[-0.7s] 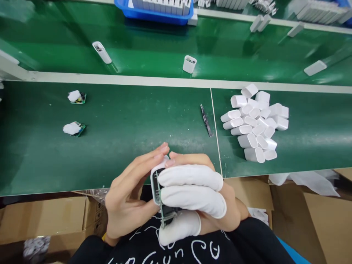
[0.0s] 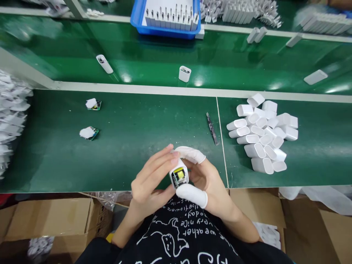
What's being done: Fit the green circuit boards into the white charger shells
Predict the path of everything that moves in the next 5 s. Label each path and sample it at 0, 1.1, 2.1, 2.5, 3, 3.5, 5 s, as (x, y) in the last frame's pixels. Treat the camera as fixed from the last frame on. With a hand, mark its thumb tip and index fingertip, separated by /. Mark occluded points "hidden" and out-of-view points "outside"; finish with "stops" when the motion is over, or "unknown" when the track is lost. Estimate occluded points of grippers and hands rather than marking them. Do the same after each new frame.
white charger shell: (179, 174) (178, 176) (177, 174) (176, 173) (177, 169) (178, 162) (182, 80)
green circuit board: (179, 176) (187, 178) (183, 177) (183, 179) (185, 171) (185, 161) hidden
left hand: (181, 177)/(181, 160) (183, 176)/(186, 165) (180, 176)/(183, 163) (179, 176)/(183, 165) (181, 172)/(186, 159) (183, 165)/(186, 149) (169, 151)/(173, 139)
right hand: (175, 191)/(176, 151) (195, 169)/(189, 175) (189, 171)/(179, 168) (191, 179)/(182, 174) (189, 167)/(179, 166) (184, 168)/(183, 148) (253, 126)/(243, 128)

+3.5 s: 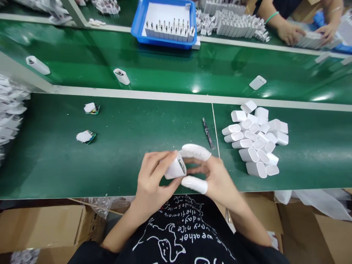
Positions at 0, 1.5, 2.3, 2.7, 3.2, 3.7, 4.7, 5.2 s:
white charger shell: (175, 166) (180, 86) stops
white charger shell: hidden hidden (102, 180) (106, 180) (129, 189) (189, 204) (190, 209) (200, 191)
green circuit board: (92, 109) (92, 109) (125, 117) (137, 119) (161, 141) (203, 229) (193, 219) (195, 190)
left hand: (179, 169)/(182, 153) (166, 155)/(170, 144) (102, 191)/(115, 167) (98, 201)/(117, 162) (140, 193)/(122, 168) (196, 208)/(198, 183) (193, 208)/(204, 186) (196, 192)/(201, 181)
right hand: (180, 172)/(179, 152) (246, 131)/(237, 133) unknown

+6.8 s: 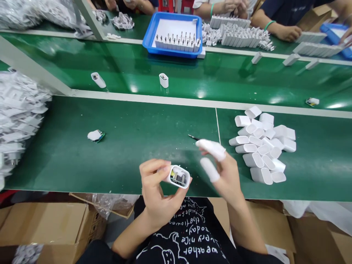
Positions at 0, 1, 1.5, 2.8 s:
white charger shell: (178, 176) (186, 184) (186, 184) (177, 172)
green circuit board: (179, 177) (193, 188) (195, 186) (181, 173)
left hand: (183, 176)/(171, 169) (187, 180)/(191, 181) (191, 184)/(194, 176) (192, 181)/(179, 158)
right hand: (200, 155)/(196, 142) (198, 178)/(193, 180) (203, 180)/(193, 181) (209, 161)/(208, 169)

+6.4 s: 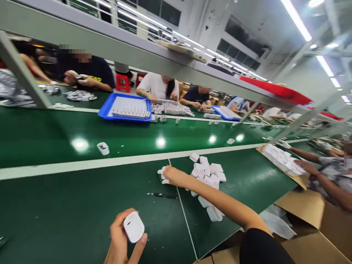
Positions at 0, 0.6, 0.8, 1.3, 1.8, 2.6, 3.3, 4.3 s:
white charger shell: hidden outside (126, 263) outside outside outside outside (136, 244)
green circuit board: (163, 175) outside (134, 259) outside outside outside outside (133, 247)
right hand: (159, 182)/(158, 177) outside/(144, 262) (149, 263)/(147, 228) outside outside outside outside/(145, 230) (136, 254)/(133, 240)

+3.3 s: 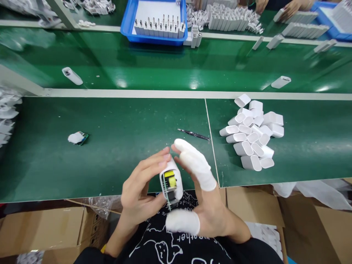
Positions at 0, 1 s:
white charger shell: (171, 181) (168, 162)
green circuit board: (171, 186) (168, 163)
left hand: (173, 181)/(168, 161) (165, 163)/(160, 159)
right hand: (164, 217)/(176, 153) (168, 169)/(165, 158)

